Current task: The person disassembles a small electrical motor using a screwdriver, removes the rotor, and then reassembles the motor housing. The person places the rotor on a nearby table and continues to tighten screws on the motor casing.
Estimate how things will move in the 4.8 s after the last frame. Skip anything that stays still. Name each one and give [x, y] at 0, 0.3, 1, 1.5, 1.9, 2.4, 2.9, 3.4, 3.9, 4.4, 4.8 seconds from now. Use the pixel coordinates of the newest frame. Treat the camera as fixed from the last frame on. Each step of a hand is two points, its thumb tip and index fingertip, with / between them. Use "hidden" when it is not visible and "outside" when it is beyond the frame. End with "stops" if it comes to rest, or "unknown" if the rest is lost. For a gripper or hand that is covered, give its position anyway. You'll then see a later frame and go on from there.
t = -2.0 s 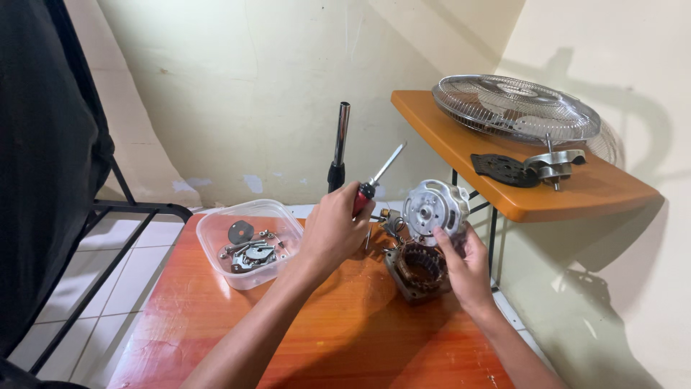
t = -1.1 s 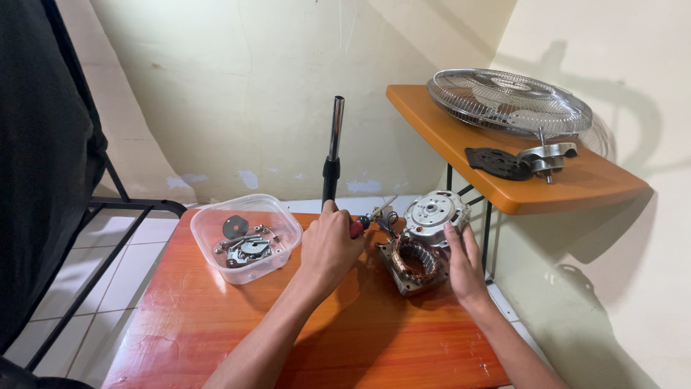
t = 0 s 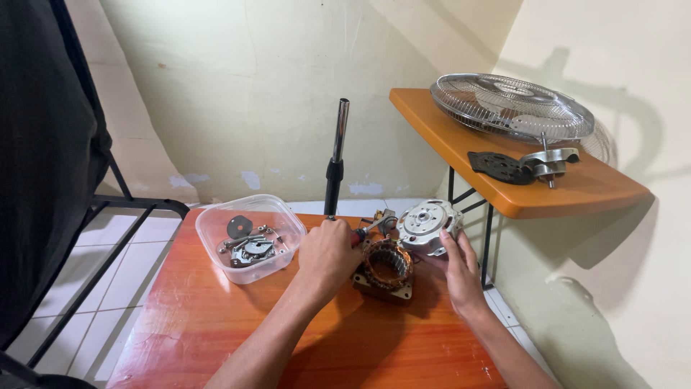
red and black handled screwdriver: [361, 233] [358, 225] [377, 240] [398, 250] [392, 242] [400, 230] [418, 231] [410, 226] [378, 207] [392, 214] [399, 213]
round silver motor end cover: [429, 225] [426, 224] [428, 225] [435, 224] [436, 217] [430, 216] [440, 217] [432, 217] [404, 208] [418, 228] [429, 222]
motor stator with copper windings: [385, 269] [384, 268] [406, 272] stops
left hand: [355, 242]/[343, 248] [352, 233]/[341, 240] [377, 252]/[362, 246] [397, 262]/[378, 252] [391, 264]/[380, 250] [415, 262]/[403, 209] [417, 245]/[420, 218] [408, 238]/[407, 211] [384, 217]/[368, 207] [395, 224]/[387, 205] [411, 224]/[403, 206]
right hand: [444, 232]/[437, 218] [444, 231]/[436, 215] [445, 232]/[438, 219] [451, 229]/[439, 218] [445, 231]/[434, 220] [430, 243]/[423, 227] [436, 242]/[438, 215] [424, 250]/[434, 226] [445, 249]/[441, 230] [439, 244]/[420, 235] [461, 228]/[452, 206]

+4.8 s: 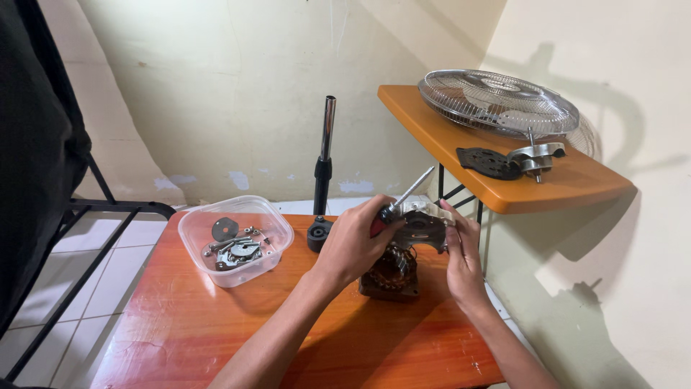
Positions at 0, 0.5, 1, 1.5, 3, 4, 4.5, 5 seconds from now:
red and black handled screwdriver: [389, 213] [376, 211] [381, 213] [377, 225] [368, 229] [356, 218] stops
round silver motor end cover: [419, 221] [410, 221] [420, 220] [409, 242] [394, 258] stops
left hand: [400, 225]/[393, 206] [382, 238]/[369, 213] [398, 236]/[388, 209] [371, 237]/[379, 214] [378, 237]/[371, 240] [371, 233]/[358, 220] [369, 232]/[358, 224] [369, 233]/[363, 227]
right hand: [452, 227]/[442, 205] [440, 232]/[442, 211] [438, 235]/[444, 214] [428, 246]/[418, 233] [410, 299]/[410, 235] [410, 289]/[408, 240] [412, 287]/[406, 238] [418, 283]/[411, 237]

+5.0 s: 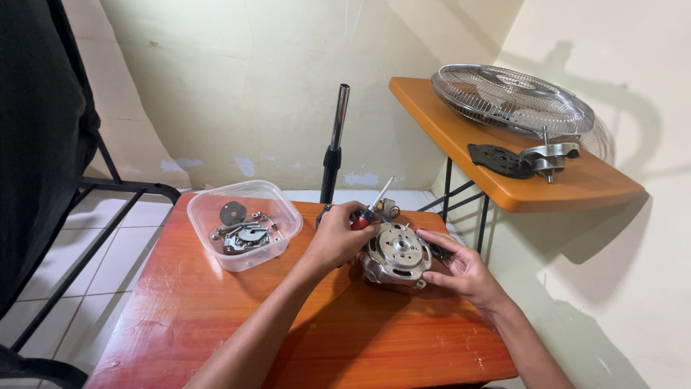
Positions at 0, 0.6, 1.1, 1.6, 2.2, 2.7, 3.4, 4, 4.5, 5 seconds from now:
red and black handled screwdriver: [368, 214] [367, 210] [365, 207] [367, 216] [366, 219] [364, 209] [366, 207] [374, 226] stops
left hand: [379, 227]/[372, 221] [377, 223]/[375, 212] [376, 222]/[365, 212] [379, 229]/[372, 225] [381, 234]/[373, 226] [374, 224]/[369, 221] [376, 222]/[379, 218] [390, 276]/[379, 220] [390, 277]/[382, 221] [380, 274]/[380, 223]
right hand: [424, 280]/[419, 233] [416, 294]/[415, 234] [407, 291]/[414, 231] [418, 293]/[415, 233] [424, 295]/[418, 233] [424, 275]/[424, 225] [426, 274]/[420, 231] [410, 292]/[415, 232] [414, 288]/[422, 229] [418, 280]/[426, 228]

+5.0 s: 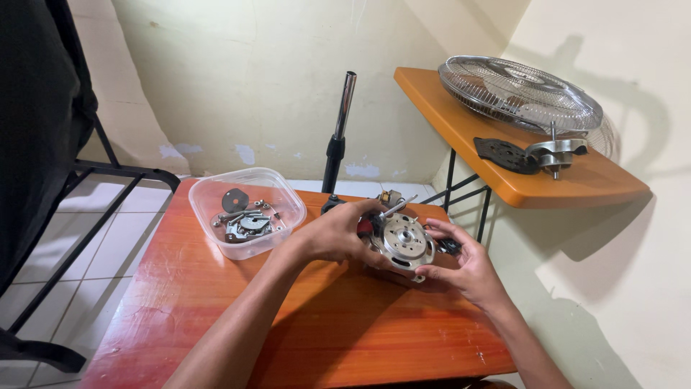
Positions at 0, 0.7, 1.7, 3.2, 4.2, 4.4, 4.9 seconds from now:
red and black handled screwdriver: [376, 221] [376, 223] [380, 227] [360, 219] [387, 225] [388, 221] [381, 225]
round silver motor end cover: [403, 241] [403, 242] [406, 245] [405, 243] [422, 233] [426, 228] [417, 232]
motor stator with copper windings: [398, 267] [399, 268] [400, 269] [401, 267] [421, 250] [424, 245] [417, 251]
left hand: [383, 267]/[383, 216] [386, 270]/[388, 220] [392, 250]/[389, 223] [371, 239]/[366, 211] [397, 249]/[406, 209] [401, 242]/[408, 203] [392, 256]/[395, 216]
right hand: [420, 274]/[429, 222] [429, 273]/[425, 234] [430, 277]/[427, 235] [407, 287]/[416, 228] [427, 265]/[427, 219] [430, 258]/[440, 208] [419, 265]/[421, 217]

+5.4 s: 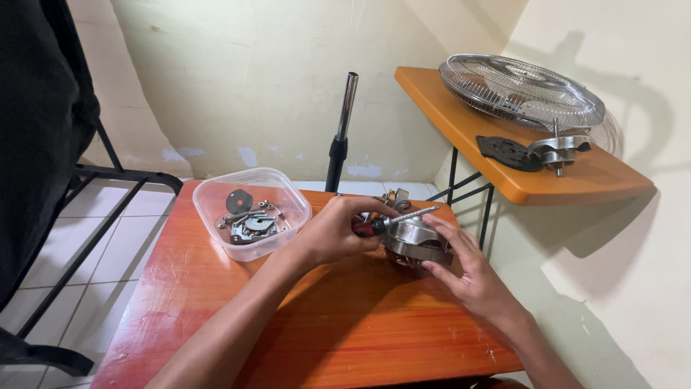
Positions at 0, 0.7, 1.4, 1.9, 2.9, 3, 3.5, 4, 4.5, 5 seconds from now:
red and black handled screwdriver: [379, 226] [382, 234] [371, 231] [374, 232] [372, 238] [372, 237] [374, 238] [375, 195] [395, 197] [395, 190]
round silver motor end cover: [416, 234] [417, 235] [404, 233] [408, 233] [405, 236] [406, 236] [407, 243] [403, 241] [408, 260] [406, 256]
motor stator with copper windings: [417, 253] [414, 255] [400, 253] [403, 254] [399, 258] [400, 257] [405, 269] [401, 270] [406, 282] [405, 281]
left hand: [375, 241]/[393, 216] [383, 260]/[403, 223] [370, 254]/[386, 217] [373, 255]/[387, 220] [374, 259]/[388, 222] [372, 262]/[383, 224] [391, 265]/[378, 238] [390, 197]/[385, 200] [406, 190]/[409, 203] [409, 182]/[406, 198]
right hand: [424, 266]/[425, 220] [417, 269]/[430, 228] [422, 271]/[426, 232] [425, 270]/[429, 226] [416, 272]/[424, 237] [416, 271]/[427, 238] [425, 287]/[431, 252] [425, 285]/[422, 250] [423, 301]/[417, 281] [420, 301]/[426, 284]

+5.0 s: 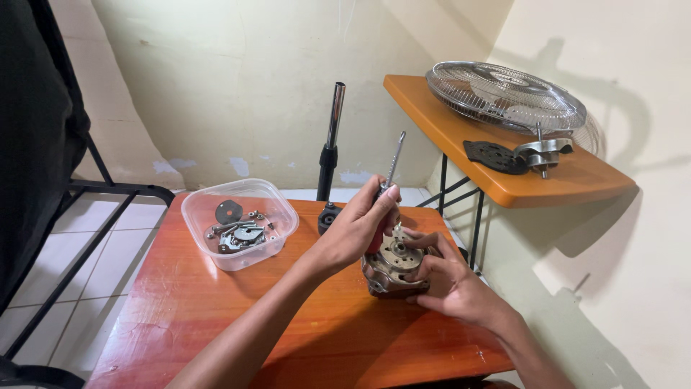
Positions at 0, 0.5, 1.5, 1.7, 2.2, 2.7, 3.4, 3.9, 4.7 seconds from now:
red and black handled screwdriver: [383, 196] [383, 207] [350, 225] [347, 238] [349, 234] [352, 240] stops
left hand: [396, 188]/[395, 203] [396, 221]/[392, 213] [379, 243]/[367, 230] [375, 280]/[370, 237] [382, 271]/[375, 233] stops
right hand: [412, 304]/[417, 287] [409, 289]/[410, 231] [408, 291]/[397, 242] [409, 294]/[398, 244] [425, 286]/[404, 238] [421, 295]/[400, 247] [415, 288]/[401, 247] stops

